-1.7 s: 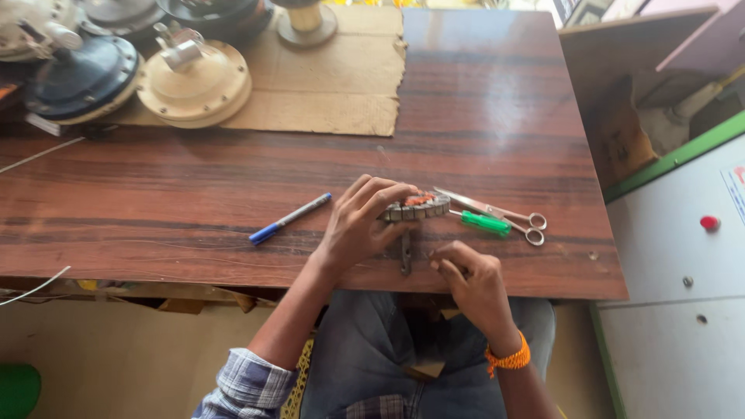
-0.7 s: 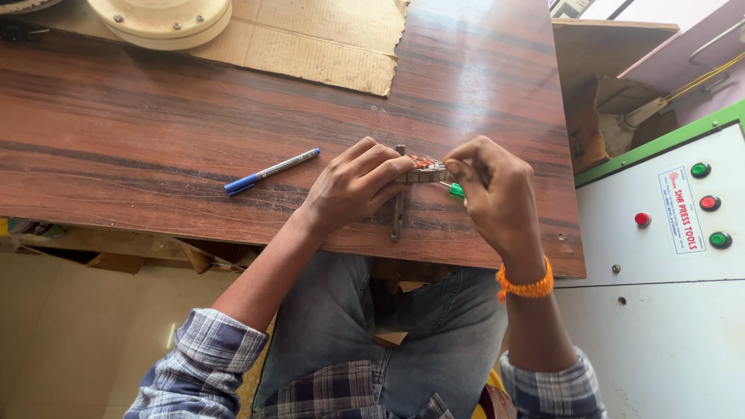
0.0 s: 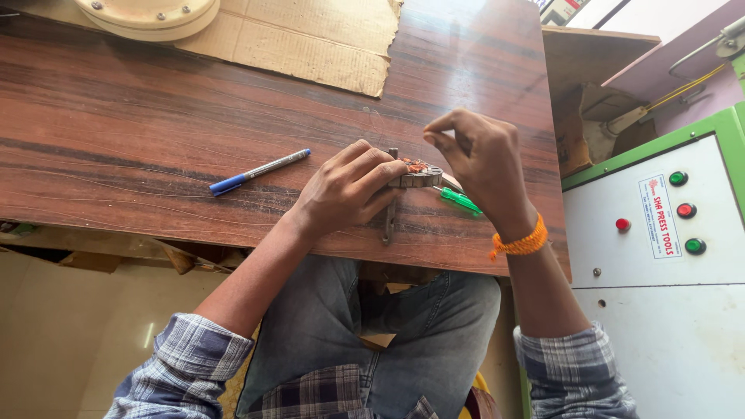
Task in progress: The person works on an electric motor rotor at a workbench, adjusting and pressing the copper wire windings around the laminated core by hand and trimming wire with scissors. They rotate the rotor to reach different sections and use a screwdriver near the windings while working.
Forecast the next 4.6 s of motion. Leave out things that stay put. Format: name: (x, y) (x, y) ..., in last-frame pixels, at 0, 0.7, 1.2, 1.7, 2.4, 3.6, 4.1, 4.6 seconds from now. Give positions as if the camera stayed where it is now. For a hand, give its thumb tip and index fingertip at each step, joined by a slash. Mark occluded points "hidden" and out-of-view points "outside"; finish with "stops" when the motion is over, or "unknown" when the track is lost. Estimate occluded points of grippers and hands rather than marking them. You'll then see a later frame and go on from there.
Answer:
motor rotor with copper windings: (397, 175) (397, 174) (392, 176) (394, 175) (414, 173) (400, 180) (398, 179) (385, 181)
left hand: (398, 194)/(404, 165) (411, 148)/(413, 144) (399, 165)/(415, 157) (394, 166)/(407, 161) (420, 192)/(438, 163) (402, 196)/(419, 163) (412, 156)/(413, 150) (393, 166)/(405, 160)
right hand: (427, 133)/(433, 131) (408, 127)/(418, 124) (411, 174)/(416, 169) (412, 197)/(407, 187) (437, 218)/(431, 205) (436, 138)/(439, 138) (409, 140)/(414, 138) (402, 182)/(409, 174)

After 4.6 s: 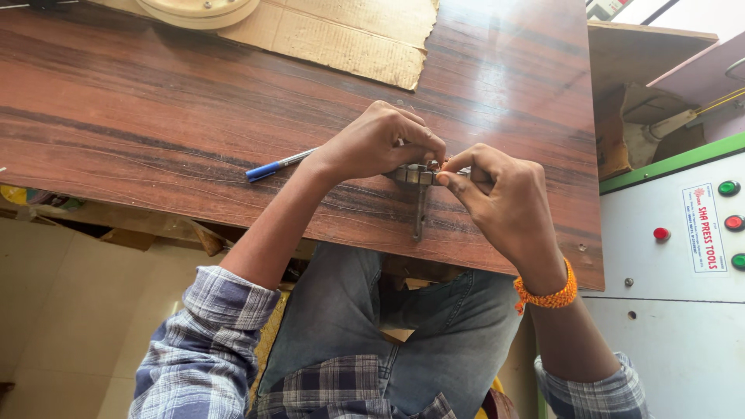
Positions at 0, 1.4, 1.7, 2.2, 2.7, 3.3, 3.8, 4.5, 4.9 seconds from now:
motor rotor with copper windings: (424, 173) (432, 173) (437, 173) (449, 174) (442, 171) (434, 174) (434, 173) (424, 174) (434, 176)
left hand: (433, 159)/(445, 154) (429, 157)/(444, 155) (434, 158)/(449, 153) (456, 198)/(483, 165) (446, 195)/(462, 165) (439, 188)/(452, 162) (449, 140)/(450, 129) (435, 156)/(423, 163) (455, 205)/(463, 158)
right hand: (442, 175)/(450, 167) (445, 199)/(441, 190) (438, 214)/(434, 207) (469, 222)/(466, 212) (504, 178)/(507, 171) (454, 129)/(464, 129) (445, 128)/(458, 125) (429, 201)/(435, 198) (453, 220)/(451, 216)

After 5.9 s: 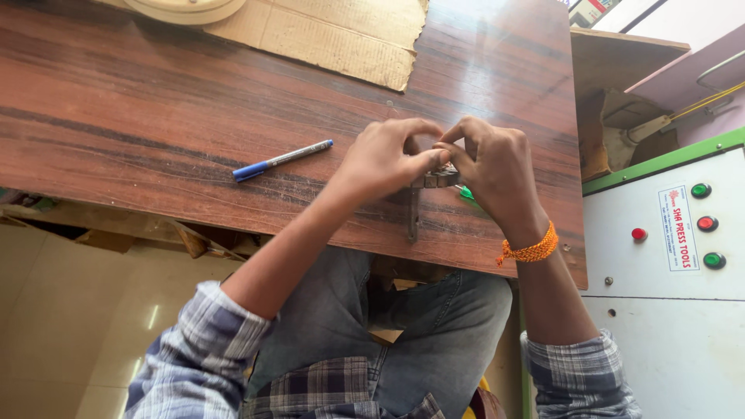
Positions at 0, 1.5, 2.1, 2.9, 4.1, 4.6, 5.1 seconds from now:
motor rotor with copper windings: (419, 175) (423, 173) (434, 170) (425, 168) stops
grey and blue marker pen: (285, 158) (285, 158) (285, 158) (285, 158) (450, 301) (439, 323) hidden
blue marker cap: (249, 171) (249, 171) (249, 171) (249, 171) (405, 311) (393, 331) hidden
left hand: (448, 156)/(436, 124) (427, 158)/(439, 155) (447, 188)/(458, 150) (315, 162)/(309, 121) (430, 332)/(412, 314) (443, 347)/(433, 332) (440, 343)/(437, 340)
right hand: (441, 144)/(446, 140) (436, 199)/(438, 193) (438, 235)/(434, 228) (532, 219)/(533, 218) (458, 295)/(434, 292) (433, 332)/(443, 325) (487, 338)/(485, 331)

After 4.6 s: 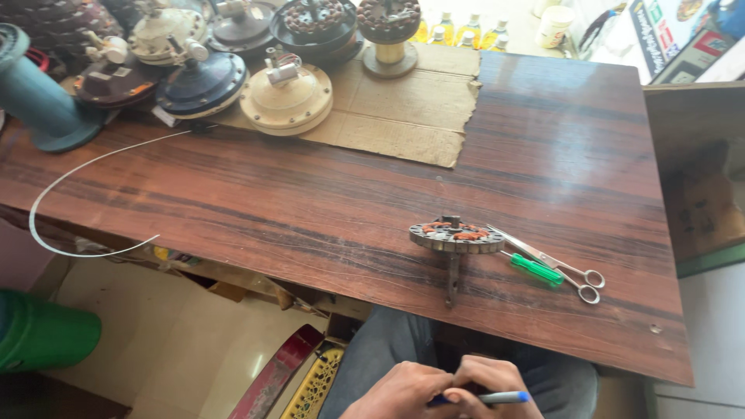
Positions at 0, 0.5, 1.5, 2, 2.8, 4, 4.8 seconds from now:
grey and blue marker pen: (489, 398) hidden hidden (535, 291) (524, 288) (563, 332) (482, 334)
blue marker cap: (440, 399) hidden hidden (414, 235) (419, 243) (412, 246) hidden
left hand: (455, 410)/(449, 394) (462, 410)/(462, 407) (440, 387)/(454, 389) (449, 268)/(444, 239) (454, 252)/(449, 230) (440, 262)/(434, 240) (388, 299)/(403, 315)
right hand: (448, 394)/(464, 390) (498, 407)/(506, 403) outside/(613, 415) (468, 264)/(478, 254) (464, 254)/(469, 249) (478, 286)/(490, 278) (423, 319)/(427, 312)

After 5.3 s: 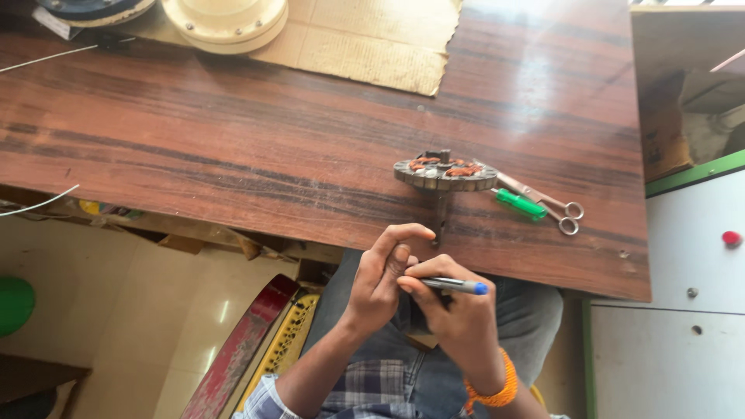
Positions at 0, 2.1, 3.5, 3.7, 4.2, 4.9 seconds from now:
grey and blue marker pen: (448, 284) (354, 147) stops
left hand: (409, 247)/(429, 236) outside (451, 405)/(447, 394) outside/(451, 418) outside (402, 273)/(387, 265)
right hand: (407, 281)/(414, 277) (476, 235)/(479, 226) (481, 251)/(483, 250) (479, 252)/(481, 251) (489, 245)/(489, 245) (435, 218)/(439, 210)

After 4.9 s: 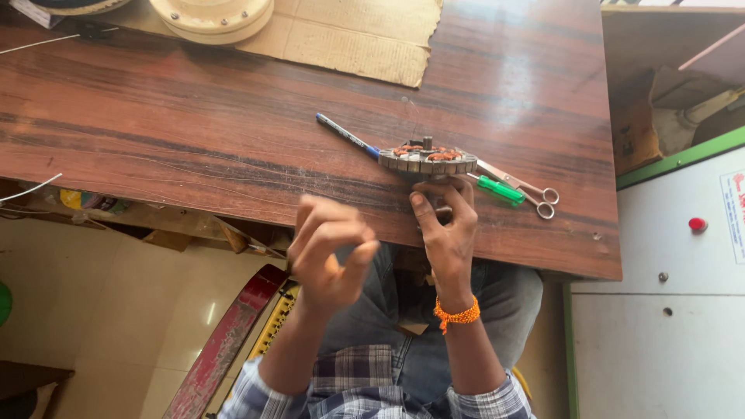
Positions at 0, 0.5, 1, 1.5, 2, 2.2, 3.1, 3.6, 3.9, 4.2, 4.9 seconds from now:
motor rotor with copper windings: (427, 161) (428, 163) (427, 165) (423, 166) (421, 163) (420, 164) (428, 160) (429, 158) (428, 159) (426, 160) (442, 152)
left hand: (385, 238)/(370, 231) (432, 179)/(443, 153) (424, 179)/(429, 152) (421, 176)/(424, 150) (415, 176)/(421, 147) (414, 178)/(422, 142) (418, 134)/(432, 134) (421, 138)/(435, 139) (420, 141)/(437, 140) (418, 144)/(432, 147) (441, 146)/(450, 120)
right hand: (416, 195)/(420, 188) (491, 211)/(481, 211) (485, 194)/(468, 196) (473, 163)/(447, 164) (481, 154)/(452, 135) (492, 120)/(465, 107) (507, 120)/(505, 115) (482, 165)/(479, 163) (424, 208)/(426, 206) (421, 228)/(421, 223) (465, 239)/(460, 228)

